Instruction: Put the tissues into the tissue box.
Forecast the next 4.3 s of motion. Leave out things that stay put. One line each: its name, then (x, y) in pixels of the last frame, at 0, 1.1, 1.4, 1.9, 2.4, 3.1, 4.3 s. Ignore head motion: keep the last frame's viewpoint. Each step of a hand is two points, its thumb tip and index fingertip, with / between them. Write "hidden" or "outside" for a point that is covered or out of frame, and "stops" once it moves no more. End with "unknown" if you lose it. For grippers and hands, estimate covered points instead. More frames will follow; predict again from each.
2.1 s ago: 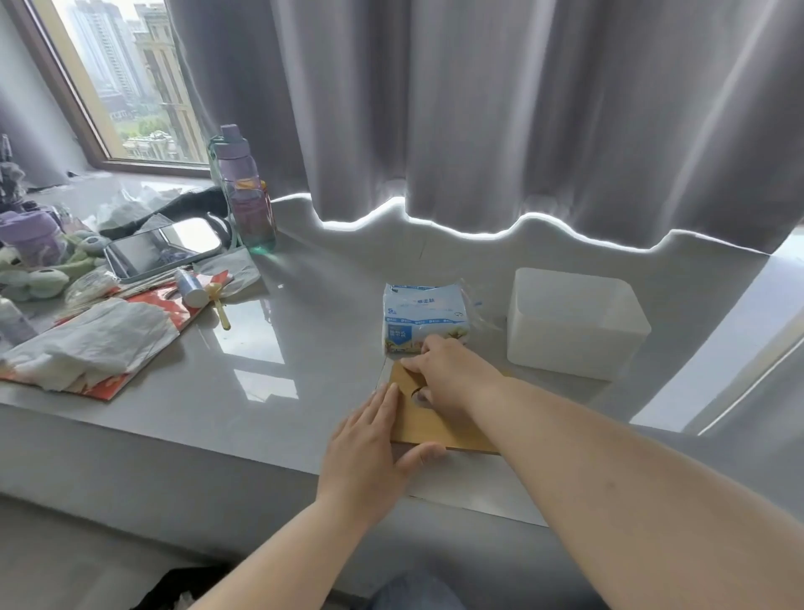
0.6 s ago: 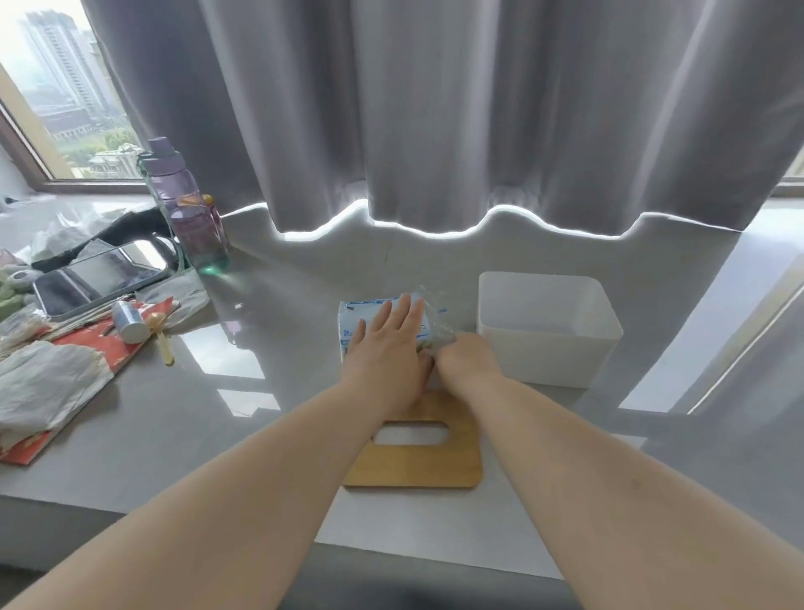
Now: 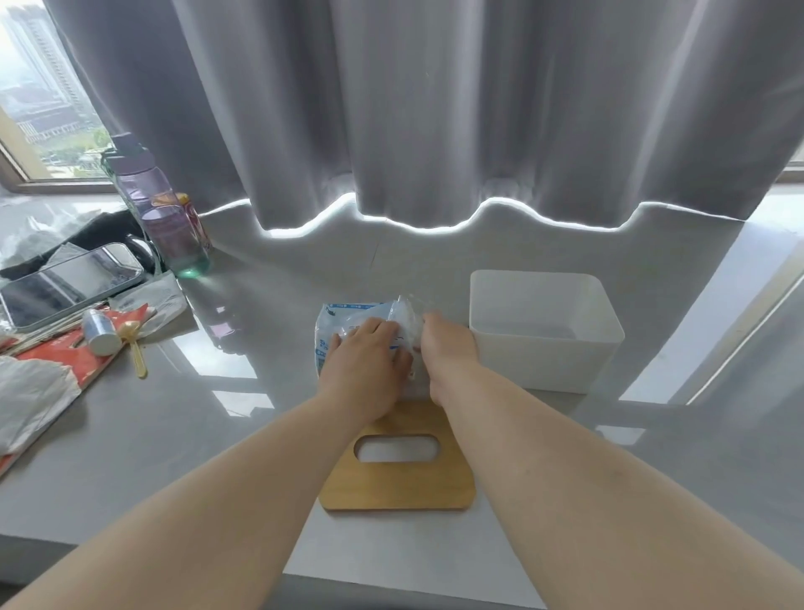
blue and clear plastic tissue package: (367, 338) (372, 348) (371, 349) (367, 350) (366, 349) (373, 332) (386, 334)
stack of white tissues: hidden hidden hidden hidden hidden (405, 323) (474, 276)
left hand: (402, 342)/(400, 332) (371, 314)/(379, 324) (374, 328)/(376, 309) (384, 385)/(359, 305) (374, 404)/(358, 299) (376, 368)/(346, 285) (394, 360)/(359, 290)
right hand: (424, 315)/(410, 330) (393, 336)/(406, 342) (408, 346)/(412, 348) (394, 337)/(403, 342) (371, 339)/(379, 343) (395, 305)/(398, 306) (493, 253)/(494, 270)

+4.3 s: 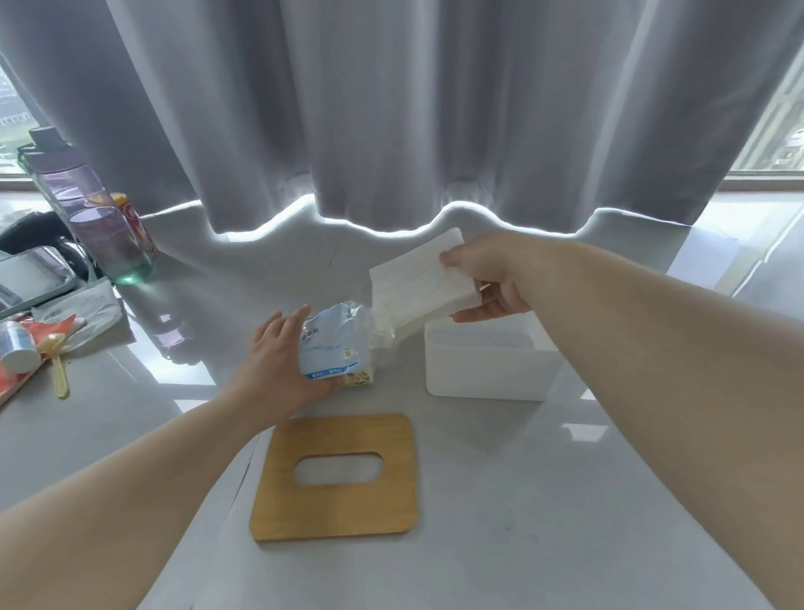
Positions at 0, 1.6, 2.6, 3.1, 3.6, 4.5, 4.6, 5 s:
blue and clear plastic tissue package: (335, 345) (349, 350) (324, 346) (320, 355) (320, 348) (320, 353) (321, 349) (316, 347)
stack of white tissues: (422, 285) (475, 331) hidden hidden hidden hidden hidden hidden
left hand: (341, 373)/(305, 299) (350, 380)/(307, 306) (327, 370)/(274, 323) stops
right hand: (440, 262)/(441, 279) (463, 303)/(452, 305) (361, 305)/(364, 311) (338, 333)/(348, 333) (339, 322)/(347, 324) (340, 317)/(348, 318) (342, 313)/(350, 314) (338, 315)/(337, 321)

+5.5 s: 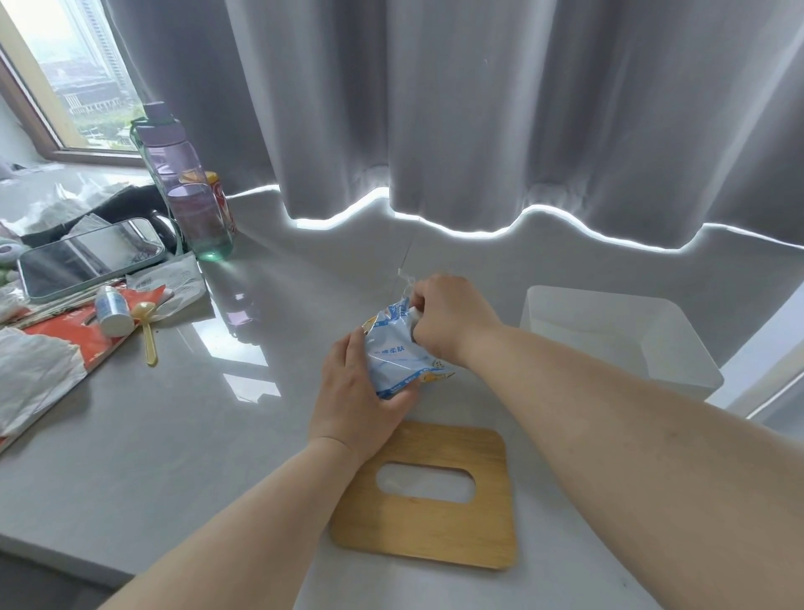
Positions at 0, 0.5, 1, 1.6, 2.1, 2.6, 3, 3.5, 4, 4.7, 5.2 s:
blue and clear plastic tissue package: (402, 348) (405, 352) (411, 342) (436, 352) (473, 361) (473, 361) (473, 361) (473, 361) (473, 361) (473, 361) (441, 325)
stack of white tissues: hidden hidden (456, 315) (582, 296) (664, 325) (659, 333) (687, 329) (727, 340) (652, 342) (655, 335) (655, 335)
left hand: (413, 376)/(367, 321) (414, 377)/(363, 319) (411, 379)/(368, 316) (425, 362)/(383, 304) (550, 315)/(510, 267) (606, 378)/(582, 326) (580, 258)/(553, 285) (653, 284)/(634, 293) (509, 259)/(508, 273) (501, 406)/(487, 336) (426, 322)/(452, 307)
right hand: (421, 315)/(419, 318) (427, 325)/(424, 329) (447, 305)/(438, 300) (577, 280)/(578, 285) (652, 313)/(653, 324) (626, 325)/(617, 333) (664, 299)/(640, 308) (667, 320)/(661, 317) (638, 316)/(634, 314) (630, 302)/(617, 295) (497, 297)/(494, 304)

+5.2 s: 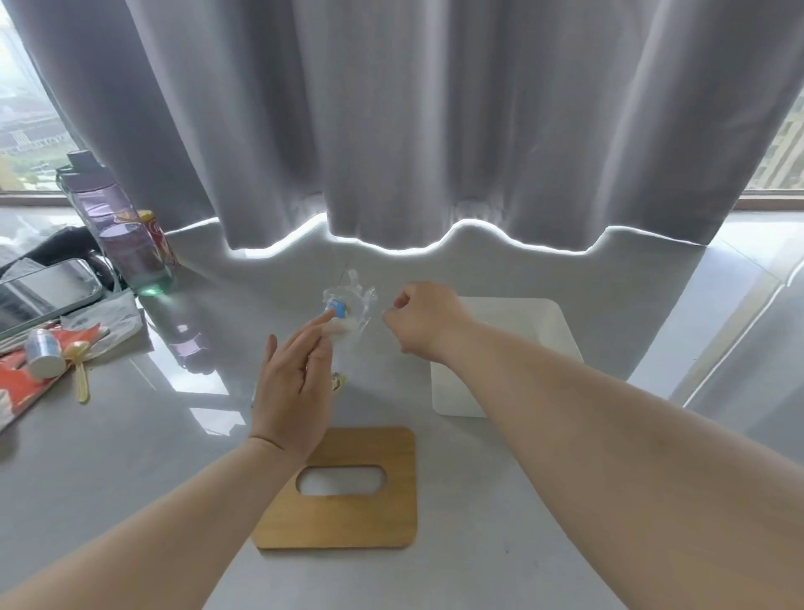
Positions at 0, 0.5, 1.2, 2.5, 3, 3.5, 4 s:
blue and clear plastic tissue package: (324, 340) (334, 356) (343, 366) (339, 358) stops
left hand: (318, 338)/(348, 322) (314, 386)/(312, 385) (325, 384)/(326, 393) (539, 367)/(525, 367) (481, 374)/(474, 344) (491, 427)/(483, 383) (354, 374)/(343, 353)
right hand: (392, 310)/(395, 316) (351, 331)/(352, 347) (359, 333)/(373, 342) (523, 353)/(519, 283) (525, 353)/(517, 291) (538, 394)/(529, 324) (473, 343)/(464, 335)

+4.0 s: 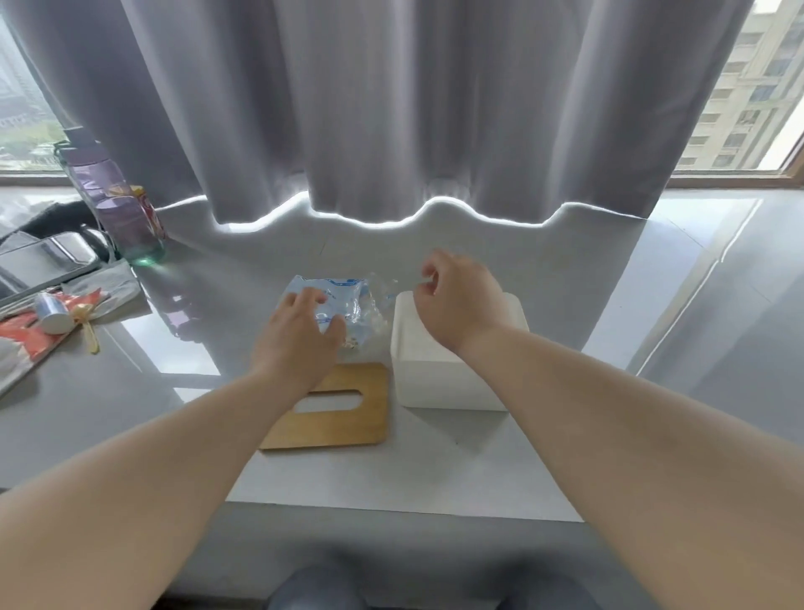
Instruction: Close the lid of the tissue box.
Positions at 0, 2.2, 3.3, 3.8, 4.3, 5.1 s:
wooden slotted lid: (325, 404) (458, 322) (462, 326) (460, 327) (459, 329) (465, 326)
left hand: (337, 311)/(327, 297) (421, 311)/(398, 316) (436, 309)/(407, 282) (442, 306)/(449, 291) (436, 308)/(435, 311) (466, 324)/(438, 337)
right hand: (430, 279)/(425, 275) (514, 304)/(517, 300) (508, 316)/(511, 289) (499, 311)/(493, 302) (494, 314)/(492, 314) (502, 309)/(488, 301)

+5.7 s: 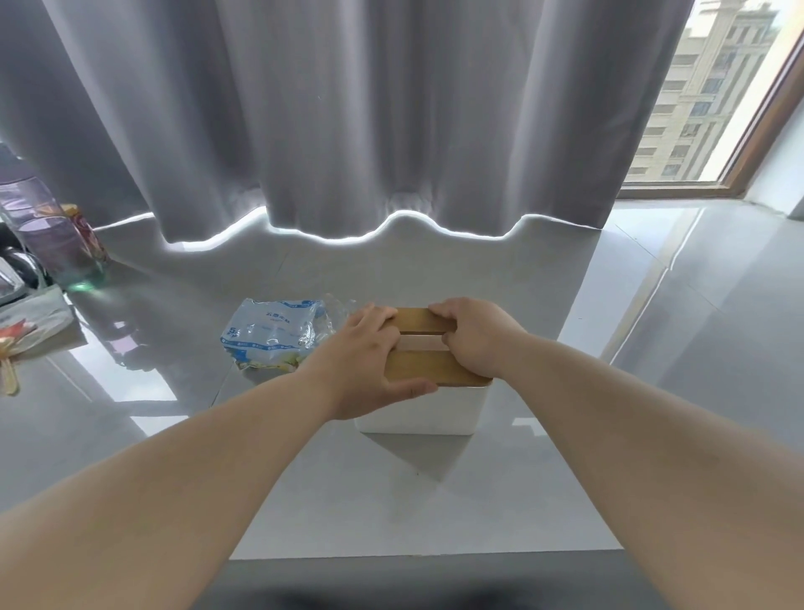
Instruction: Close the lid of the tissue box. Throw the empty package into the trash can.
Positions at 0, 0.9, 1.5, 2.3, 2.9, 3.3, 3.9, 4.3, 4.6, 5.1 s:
wooden slotted lid: (420, 345) (417, 346) (416, 353) (397, 365) (375, 384) (372, 380) (371, 401) stops
white plastic tissue box: (418, 396) (418, 396) (418, 396) (403, 425) (376, 446) (373, 442) (372, 449) stops
blue and clear plastic tissue package: (276, 333) (276, 333) (276, 333) (276, 333) (276, 333) (276, 333) (279, 329) (277, 321) (263, 316) (195, 330)
stack of white tissues: (421, 343) (421, 343) (421, 343) (397, 369) (374, 386) (371, 379) (374, 400) (374, 400) (374, 400) hidden
left hand: (432, 383)/(399, 347) (429, 379)/(398, 354) (428, 415)/(392, 366) (346, 370)/(345, 369) (318, 386)/(315, 380) (306, 347)/(301, 357) (235, 319)/(215, 301) (275, 332)/(258, 311) (251, 329)/(252, 304) (184, 352)/(187, 344)
right hand: (452, 329)/(428, 300) (432, 329)/(428, 302) (438, 336)/(425, 299) (434, 348)/(438, 328) (428, 357)/(427, 336) (419, 330)/(431, 323) (336, 299)/(334, 304) (281, 347)/(291, 329) (273, 343)/(268, 305) (224, 330)/(200, 332)

